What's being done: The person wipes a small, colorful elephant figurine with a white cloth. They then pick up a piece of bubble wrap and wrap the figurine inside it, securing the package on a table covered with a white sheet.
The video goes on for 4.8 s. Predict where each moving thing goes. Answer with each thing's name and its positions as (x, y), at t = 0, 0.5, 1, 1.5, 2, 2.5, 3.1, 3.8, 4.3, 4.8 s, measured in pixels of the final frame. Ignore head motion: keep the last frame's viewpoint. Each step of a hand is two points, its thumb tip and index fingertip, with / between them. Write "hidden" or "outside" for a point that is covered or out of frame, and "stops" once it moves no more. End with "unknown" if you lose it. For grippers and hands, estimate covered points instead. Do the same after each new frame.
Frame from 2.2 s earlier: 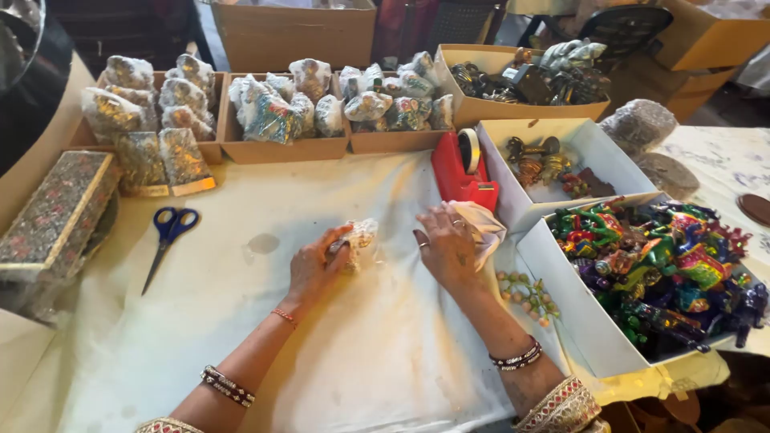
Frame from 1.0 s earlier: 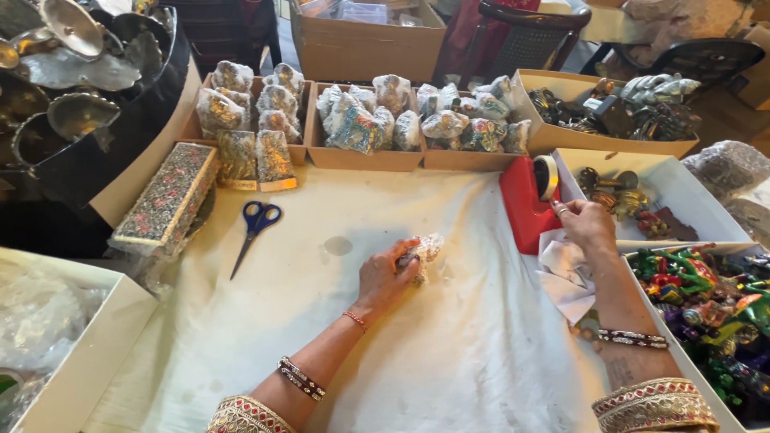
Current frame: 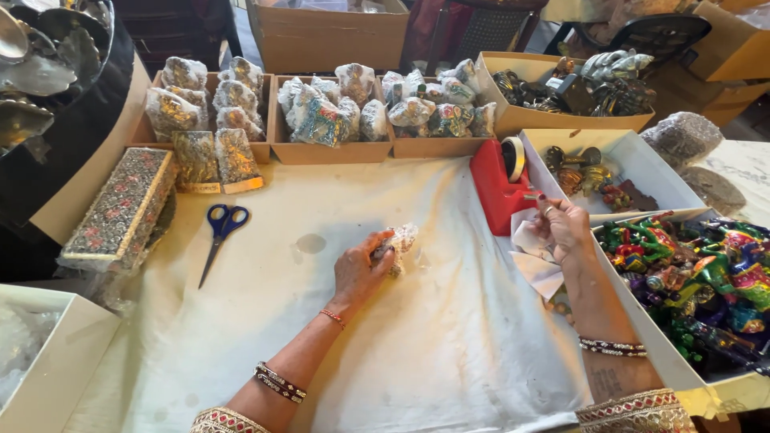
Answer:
bubble-wrapped figurine: (398, 245) (400, 247) (409, 247) (412, 248) (409, 250) (403, 248) (400, 246) (394, 243) (396, 249) (392, 262)
strip of clear tape: (532, 198) (537, 218) (546, 219) (417, 246) (414, 248) hidden hidden hidden hidden hidden
left hand: (390, 251)/(390, 233) (393, 253)/(392, 233) (402, 257)/(401, 238) (409, 264)/(407, 243) (408, 266)/(411, 235) (404, 265)/(406, 237) (399, 266)/(401, 234) (391, 261)/(394, 231) (380, 255)/(390, 233) (375, 253)/(399, 248)
right hand: (542, 197)/(541, 204) (536, 210)/(537, 218) (551, 203)/(552, 209) (417, 238)/(419, 254) (412, 247)/(417, 261) (407, 246)/(413, 263) (403, 250)/(404, 264) (401, 257)/(403, 265) (417, 239)/(413, 228) (407, 254)/(410, 240)

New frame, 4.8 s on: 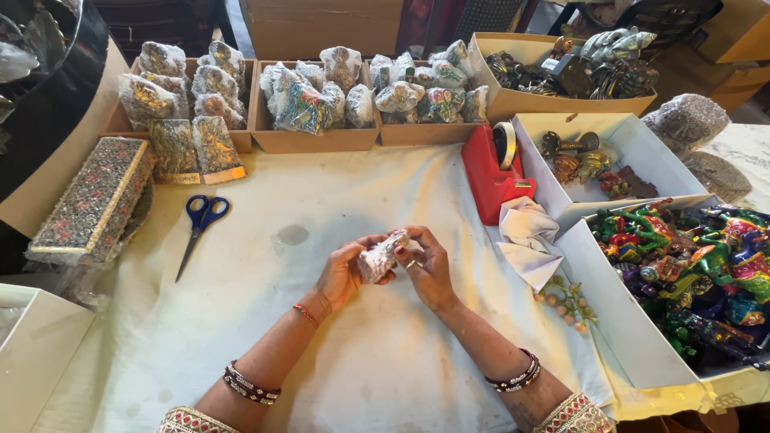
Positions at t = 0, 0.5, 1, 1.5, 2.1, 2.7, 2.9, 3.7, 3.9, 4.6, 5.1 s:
bubble-wrapped figurine: (381, 256) (390, 260) (383, 237) (381, 237) (377, 242) (371, 224) (405, 241) (406, 215) (395, 217) (419, 75) (444, 74)
left hand: (363, 247)/(388, 241) (370, 242)/(388, 243) (373, 246)/(374, 232) (377, 244)/(374, 232) (384, 254)/(367, 234) (363, 241)/(348, 219) (394, 263)/(381, 233) (407, 270)/(409, 242) (419, 291)/(427, 276) (405, 292)/(404, 289) (410, 295)/(410, 292)
right hand: (396, 247)/(399, 233) (402, 241)/(406, 237) (424, 227)/(408, 229) (410, 234)/(400, 250) (401, 233)/(396, 256) (406, 235)/(396, 241) (406, 235)/(399, 243) (409, 221)/(401, 230) (409, 206)/(402, 220) (433, 66)/(433, 72) (385, 143)/(403, 107)

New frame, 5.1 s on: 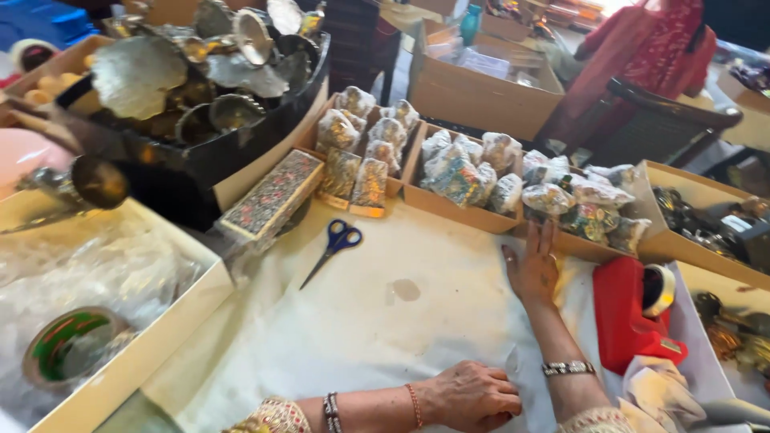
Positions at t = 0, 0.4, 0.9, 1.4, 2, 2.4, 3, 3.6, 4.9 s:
left hand: (506, 418)/(506, 414) (502, 411)/(495, 407) (495, 380)/(498, 349) outside (299, 414)/(275, 363) outside (472, 349)/(465, 311) (467, 350)/(465, 316) (470, 353)/(469, 320)
right hand: (506, 246)/(533, 220) (495, 296)/(502, 272) (502, 310)/(505, 285) (492, 328)/(498, 298) (491, 339)/(496, 309) (496, 341)/(502, 314) (496, 345)/(503, 318) (494, 382)/(502, 344) outside

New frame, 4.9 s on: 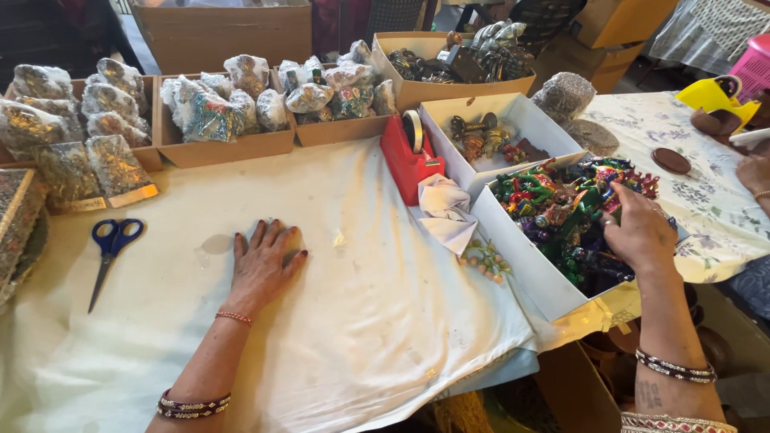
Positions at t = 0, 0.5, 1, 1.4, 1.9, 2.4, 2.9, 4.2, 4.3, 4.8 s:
white wiping cloth: (445, 212) (445, 212) (445, 212) (445, 212) (422, 209) (322, 234) (329, 220) (310, 248) (313, 246) (344, 224)
colorful elephant figurine: (632, 192) (615, 173) (332, 208) (321, 232) (324, 233) (307, 227) (319, 230) (332, 255) (330, 257) (338, 254)
left hand: (303, 256)/(291, 229) (303, 255)/(291, 229) (295, 251)/(278, 214) (287, 250)/(279, 213) (286, 250)/(286, 215) (319, 258)/(316, 229) (316, 257)/(313, 233) (329, 278)/(319, 265) (330, 277)/(324, 256) (333, 276)/(330, 249)
right hand: (601, 208)/(614, 182) (607, 188)/(626, 164) (345, 235)/(321, 216) (351, 234)/(338, 214) (424, 210)/(423, 194) (336, 229)/(325, 204) (346, 234)/(326, 214) (317, 259)/(308, 231) (317, 255)/(309, 228) (360, 226)/(346, 207)

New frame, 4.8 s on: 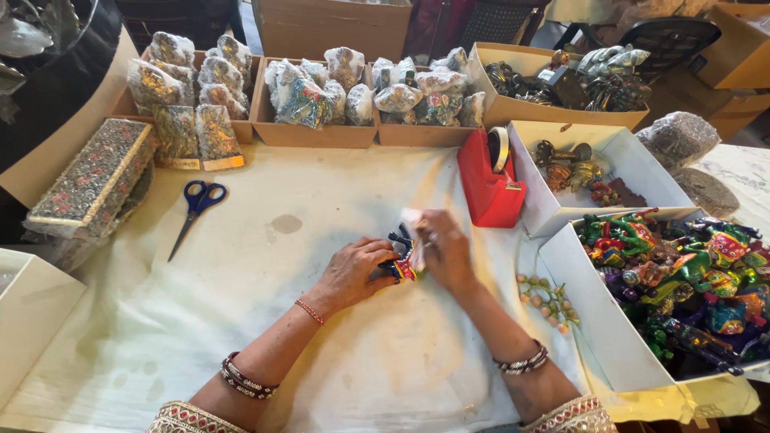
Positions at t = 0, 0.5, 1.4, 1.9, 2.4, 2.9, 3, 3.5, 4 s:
white wiping cloth: (415, 235) (413, 240) (394, 247) (430, 236) (407, 244) (402, 225) (393, 226) (388, 241) (439, 215)
colorful elephant figurine: (401, 262) (403, 264) (384, 270) (408, 260) (395, 262) (387, 246) (384, 247) (372, 220) (397, 246)
left hand: (393, 284)/(396, 256) (392, 284)/(396, 258) (394, 286)/(392, 259) (393, 285)/(395, 259) (393, 285)/(394, 260) (395, 256)/(386, 244) (392, 253)/(384, 241) (375, 237)/(361, 220) (397, 265)/(394, 234)
right hand: (430, 240)/(420, 218) (419, 230)/(422, 227) (403, 240)/(400, 225) (432, 227)/(434, 222) (410, 236)/(411, 227) (426, 232)/(428, 217) (401, 249)/(396, 226) (410, 261)/(389, 228) (455, 227)/(455, 198)

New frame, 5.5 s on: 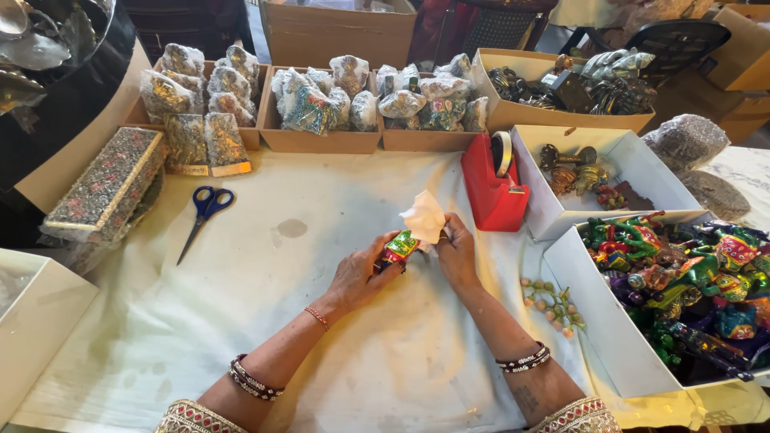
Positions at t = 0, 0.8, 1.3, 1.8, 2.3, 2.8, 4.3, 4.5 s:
white wiping cloth: (425, 218) (418, 214) (424, 239) (422, 227) (391, 237) (421, 256) (393, 239) (403, 239)
colorful elephant figurine: (399, 248) (407, 258) (385, 233) (384, 228) (378, 227) (383, 229) (388, 248) (380, 234)
left hand: (401, 267)/(399, 230) (411, 281)/(404, 245) (380, 248)/(378, 220) (375, 242)/(378, 218) (373, 235)/(375, 222) (387, 243)/(380, 218) (400, 263)/(392, 227) (389, 250)/(374, 227)
right hand: (435, 235)/(428, 218) (418, 231)/(409, 220) (435, 228)/(428, 214) (432, 239)/(426, 227) (401, 252)/(393, 223) (413, 275)/(407, 220) (419, 254)/(398, 232) (419, 251)/(402, 233)

